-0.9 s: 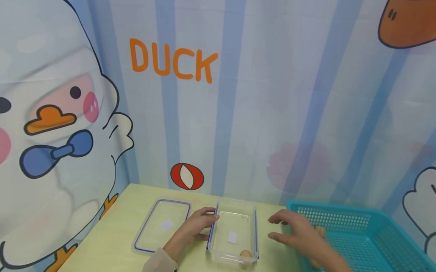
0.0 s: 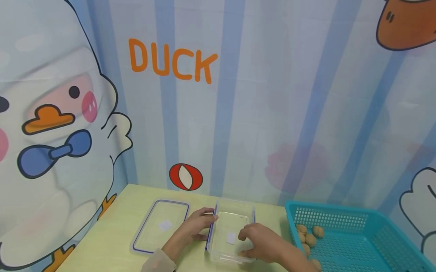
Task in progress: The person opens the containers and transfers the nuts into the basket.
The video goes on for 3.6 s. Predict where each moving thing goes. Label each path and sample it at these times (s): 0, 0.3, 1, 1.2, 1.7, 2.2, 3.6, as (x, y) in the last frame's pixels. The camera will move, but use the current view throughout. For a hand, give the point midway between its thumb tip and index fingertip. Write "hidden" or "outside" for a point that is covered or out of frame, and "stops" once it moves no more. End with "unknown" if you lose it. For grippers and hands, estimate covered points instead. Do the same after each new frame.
light brown walnut: hidden hidden (244, 253) (243, 253) (239, 245) (261, 235) (326, 239)
right hand: (238, 239) (238, 242) (240, 244) (241, 243) (235, 238) (253, 229) (313, 230)

